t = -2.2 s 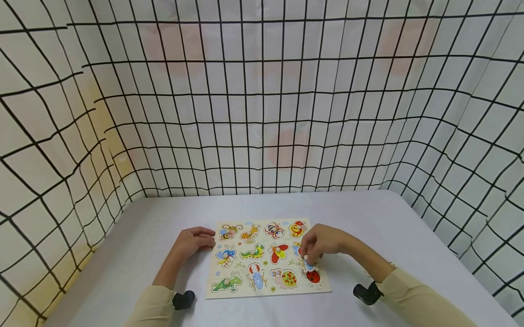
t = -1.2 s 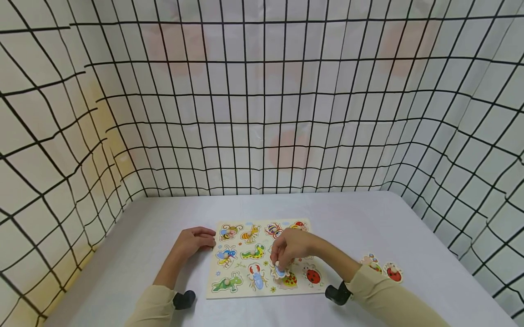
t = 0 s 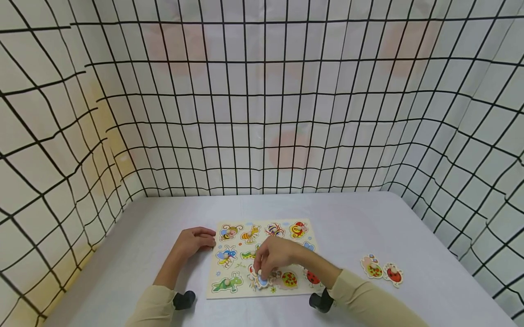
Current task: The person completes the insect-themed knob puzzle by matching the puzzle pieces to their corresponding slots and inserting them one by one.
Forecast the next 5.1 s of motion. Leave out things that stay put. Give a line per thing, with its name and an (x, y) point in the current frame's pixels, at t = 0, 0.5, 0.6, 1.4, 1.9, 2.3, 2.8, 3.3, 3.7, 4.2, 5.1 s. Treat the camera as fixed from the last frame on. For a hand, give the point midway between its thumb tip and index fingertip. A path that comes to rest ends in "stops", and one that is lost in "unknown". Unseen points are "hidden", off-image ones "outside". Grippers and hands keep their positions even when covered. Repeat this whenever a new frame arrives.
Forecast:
right hand: (264, 274) (260, 276) (260, 276) (260, 276) (260, 277) (260, 277) (260, 277) (260, 276) (263, 273) (275, 263) (309, 247)

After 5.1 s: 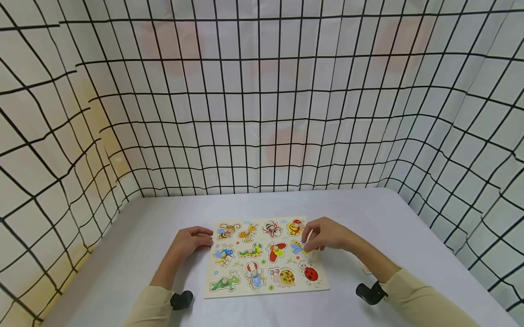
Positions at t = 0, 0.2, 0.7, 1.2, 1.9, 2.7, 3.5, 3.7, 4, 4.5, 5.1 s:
yellow spotted snail puzzle piece: (366, 268) (366, 268) (366, 268) (366, 268) (366, 268) (370, 264) (370, 264) (368, 264) (364, 260) (352, 257) (333, 256)
right hand: (307, 245) (316, 242) (336, 240) (356, 244) (369, 253) (373, 261) (372, 261) (371, 260) (367, 257) (355, 254) (336, 253)

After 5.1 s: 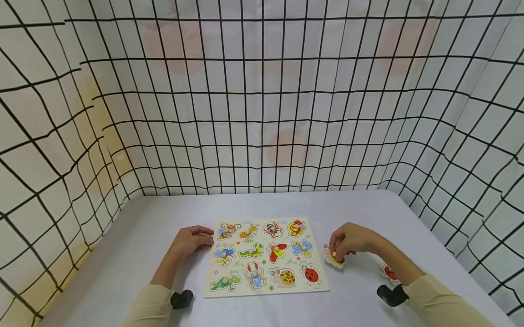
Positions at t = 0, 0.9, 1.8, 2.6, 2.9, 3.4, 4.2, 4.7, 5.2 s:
yellow spotted snail puzzle piece: (333, 257) (309, 262) (291, 274) (284, 279) stops
right hand: (336, 255) (312, 259) (294, 269) (289, 276) stops

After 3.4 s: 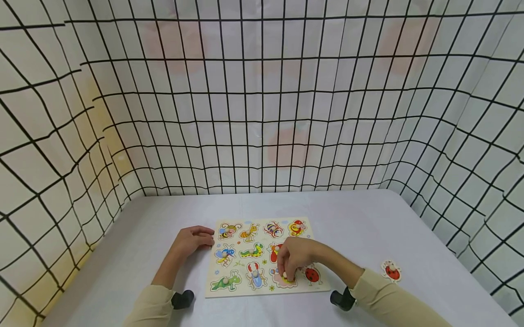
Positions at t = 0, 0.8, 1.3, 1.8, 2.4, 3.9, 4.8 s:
right hand: (289, 276) (287, 276) (287, 276) (287, 276) (290, 273) (349, 257) (384, 259)

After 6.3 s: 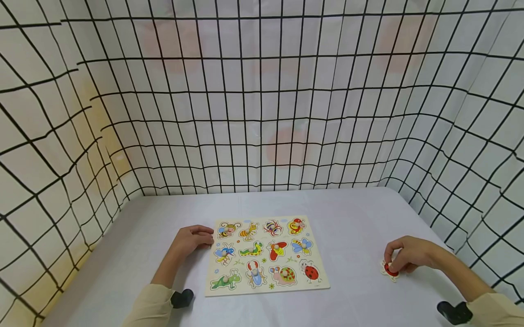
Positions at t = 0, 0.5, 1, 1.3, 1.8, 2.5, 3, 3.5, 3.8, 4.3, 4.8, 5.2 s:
red ladybug puzzle piece: (391, 269) (391, 268) (387, 267) (378, 265) (366, 263) (349, 263) (337, 262) (328, 265) (322, 266) (314, 268) (312, 271) (311, 271)
right hand: (392, 265) (392, 264) (387, 262) (379, 260) (366, 258) (347, 257) (335, 258) (326, 260) (320, 261) (314, 265) (311, 268) (310, 268)

